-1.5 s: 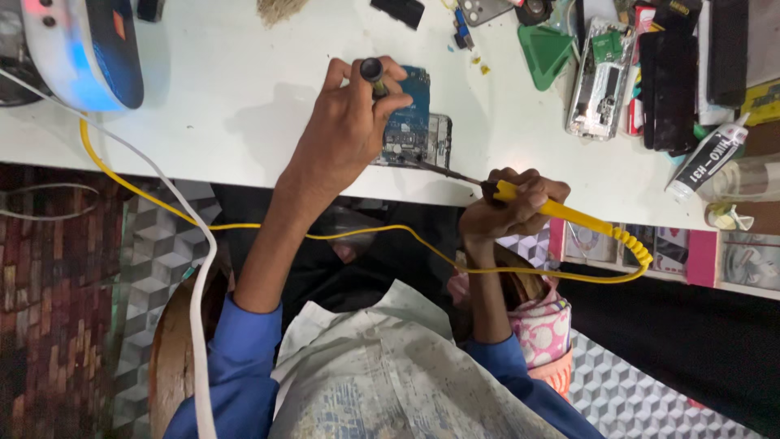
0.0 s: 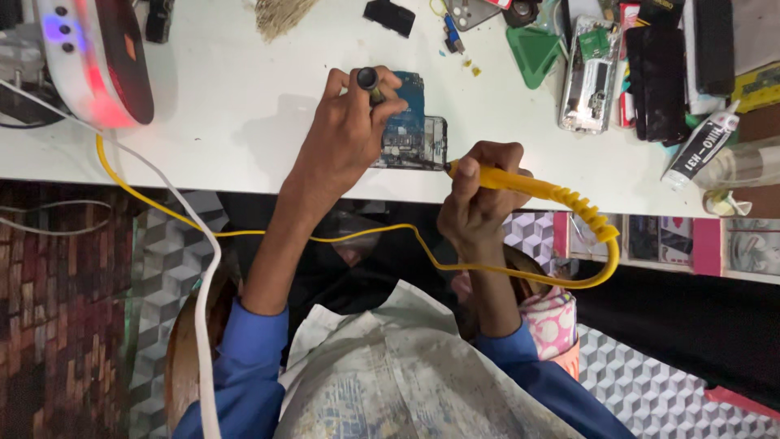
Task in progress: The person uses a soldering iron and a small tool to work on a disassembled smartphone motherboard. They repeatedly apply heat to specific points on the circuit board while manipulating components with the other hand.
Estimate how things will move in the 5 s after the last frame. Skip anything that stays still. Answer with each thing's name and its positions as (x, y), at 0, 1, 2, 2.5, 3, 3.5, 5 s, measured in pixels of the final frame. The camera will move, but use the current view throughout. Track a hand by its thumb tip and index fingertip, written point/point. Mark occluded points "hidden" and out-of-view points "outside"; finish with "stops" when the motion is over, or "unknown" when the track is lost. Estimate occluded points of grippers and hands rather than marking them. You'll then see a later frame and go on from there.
yellow soldering iron: (502, 179) (501, 161) (519, 174) (524, 171) (553, 203) (539, 194) (535, 195)
left hand: (391, 107)/(383, 80) (389, 103)/(366, 58) (384, 111)/(376, 90) (385, 109)/(378, 94) (378, 106)/(371, 66) (382, 103)/(375, 72) (389, 105)/(377, 66)
right hand: (470, 156)/(469, 159) (458, 153)/(463, 152) (475, 167)/(481, 158) (490, 153)/(478, 163) (575, 196)/(549, 184) (550, 186)/(523, 180) (552, 189)/(536, 186)

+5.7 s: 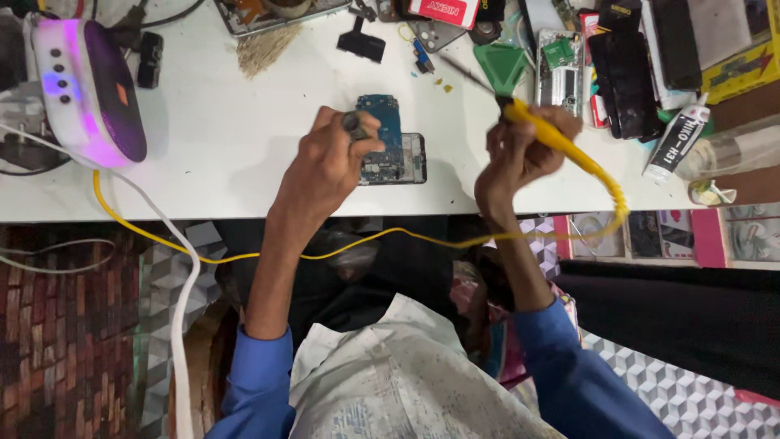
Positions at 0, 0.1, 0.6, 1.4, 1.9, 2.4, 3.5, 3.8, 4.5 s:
yellow soldering iron: (536, 126) (531, 105) (481, 101) (490, 98) (484, 98) (487, 100) (496, 111) (517, 91) (539, 130)
small black and green screwdriver: (356, 128) (324, 135) (316, 198) (386, 153) (340, 179) (363, 159) (335, 193) (354, 196) (344, 183)
blue phone motherboard: (381, 138) (379, 137) (379, 137) (410, 125) (379, 128) (383, 124) (394, 120) (396, 120) (395, 127)
opened black-edged phone frame: (388, 161) (388, 161) (388, 161) (388, 161) (388, 161) (388, 161) (391, 137) (386, 141) (452, 177)
left hand: (368, 139)/(363, 133) (355, 139)/(359, 138) (326, 180)/(342, 172) (403, 149)/(405, 145) (355, 168)/(366, 175) (379, 161)/(382, 149) (355, 174)/(354, 178) (371, 178)/(373, 185) (356, 170)/(357, 169)
right hand: (532, 118)/(538, 117) (524, 99)/(530, 90) (465, 93)/(480, 87) (471, 98)/(482, 79) (467, 100)/(475, 86) (469, 103)/(476, 89) (490, 101)/(487, 101) (513, 75)/(504, 78) (552, 117)/(532, 122)

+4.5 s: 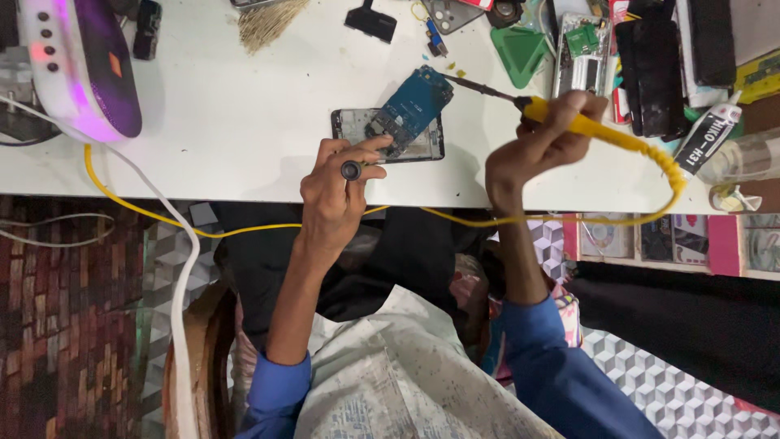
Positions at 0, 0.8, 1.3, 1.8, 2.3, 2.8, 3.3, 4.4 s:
yellow soldering iron: (563, 118) (571, 185) (575, 185) (580, 196) (578, 195) (578, 198) (576, 197) (450, 11)
small black and green screwdriver: (353, 169) (324, 133) (404, 106) (416, 98) (422, 98) (411, 101) (391, 111) (304, 131)
blue phone motherboard: (409, 111) (408, 111) (429, 107) (443, 112) (444, 117) (441, 134) (420, 157) (413, 153)
left hand: (366, 156)/(367, 155) (343, 127)/(355, 124) (437, 135)/(407, 105) (439, 133)/(411, 102) (440, 144)/(414, 106) (424, 119)/(405, 95) (419, 138)/(383, 61) (323, 128)/(343, 134)
right hand: (579, 103)/(556, 110) (603, 172)/(579, 175) (601, 179)/(577, 178) (608, 190)/(584, 189) (606, 188)/(583, 187) (604, 192)/(583, 191) (600, 188)/(576, 190) (442, 17)/outside

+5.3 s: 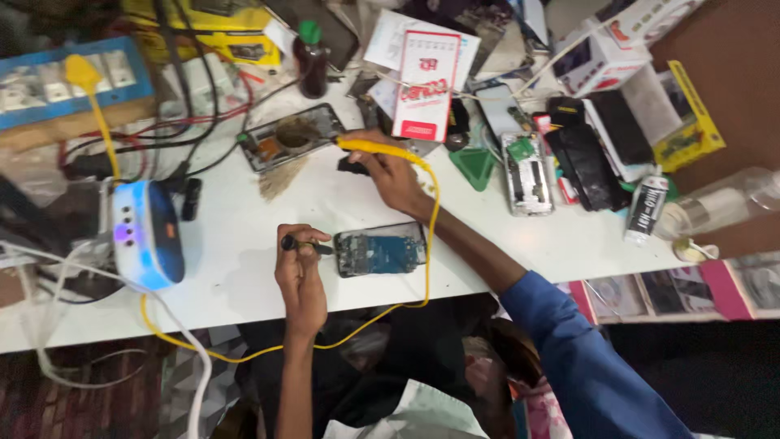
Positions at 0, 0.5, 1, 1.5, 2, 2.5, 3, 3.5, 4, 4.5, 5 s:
yellow soldering iron: (360, 146) (420, 129) (512, 246) (498, 252) (497, 250) (502, 259) (505, 262) (505, 260) (505, 262) (499, 262) (495, 262)
small black and green screwdriver: (305, 246) (301, 238) (337, 261) (340, 267) (309, 274) (322, 250) (304, 253) (311, 249) (319, 257) (324, 254) (333, 256)
left hand: (307, 240)/(323, 239) (304, 234)/(317, 231) (344, 258)/(358, 259) (349, 262)/(355, 273) (316, 266)/(326, 266) (333, 248)/(338, 246) (312, 248)/(323, 249) (319, 244)/(325, 244) (332, 250)/(337, 251) (339, 249)/(342, 250) (338, 254)/(345, 252)
right hand: (357, 152)/(349, 141) (417, 134)/(408, 126) (543, 246)/(514, 238) (523, 247)/(498, 246) (523, 245)/(497, 244) (523, 252)/(502, 254) (522, 250)/(504, 259) (523, 253)/(502, 257) (523, 253)/(503, 256) (516, 253)/(498, 258) (510, 250)/(494, 261)

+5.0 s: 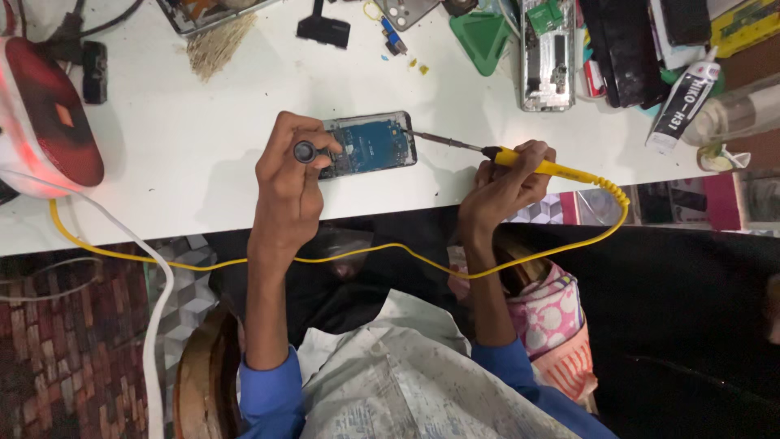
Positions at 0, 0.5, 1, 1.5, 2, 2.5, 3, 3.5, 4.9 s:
small black and green screwdriver: (312, 151) (317, 157) (300, 142) (303, 168) (311, 192) (273, 153) (270, 155) (263, 147) (282, 145)
left hand: (319, 148)/(328, 145) (316, 154)/(328, 147) (318, 134)/(327, 137) (311, 162)/(319, 161) (312, 176)/(334, 179) (285, 142)/(304, 146) (289, 149)/(306, 166) (281, 146)/(304, 149) (297, 139)/(312, 134)
right hand: (543, 147)/(518, 158) (556, 148)/(530, 154) (557, 154)/(530, 158) (561, 159)/(532, 163) (560, 156)/(530, 160) (563, 154)/(532, 155) (558, 150)/(527, 155) (559, 152)/(531, 155) (561, 148)/(536, 149)

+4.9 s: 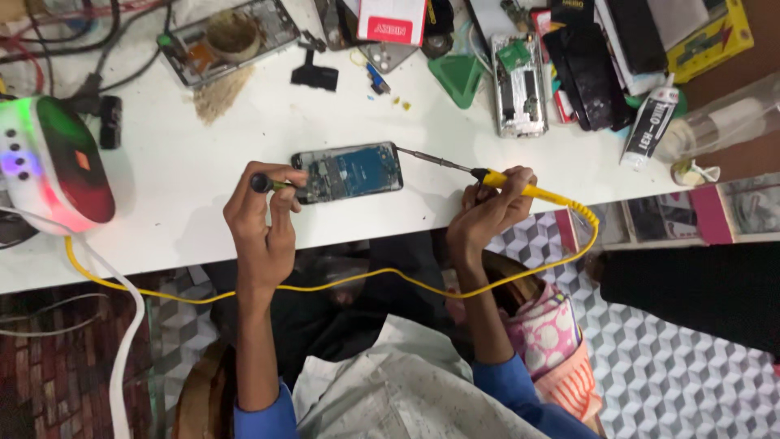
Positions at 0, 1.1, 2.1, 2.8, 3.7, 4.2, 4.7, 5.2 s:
yellow soldering iron: (508, 184) (506, 173) (502, 166) (501, 171) (496, 133) (477, 141) (493, 154) (517, 198)
small black and green screwdriver: (273, 184) (274, 178) (311, 181) (302, 183) (259, 249) (85, 172) (93, 171) (216, 158)
left hand: (286, 178)/(300, 173) (290, 173)/(301, 165) (312, 190)/(322, 176) (310, 188)/(320, 166) (271, 221)/(265, 209) (107, 191)/outside (115, 190)/(14, 179) (230, 192)/(210, 164)
right hand: (530, 172)/(508, 175) (530, 159)/(506, 168) (521, 151)/(498, 161) (516, 152)/(494, 165) (464, 128)/(481, 107) (464, 121)/(459, 138) (479, 129)/(471, 143) (524, 179)/(515, 181)

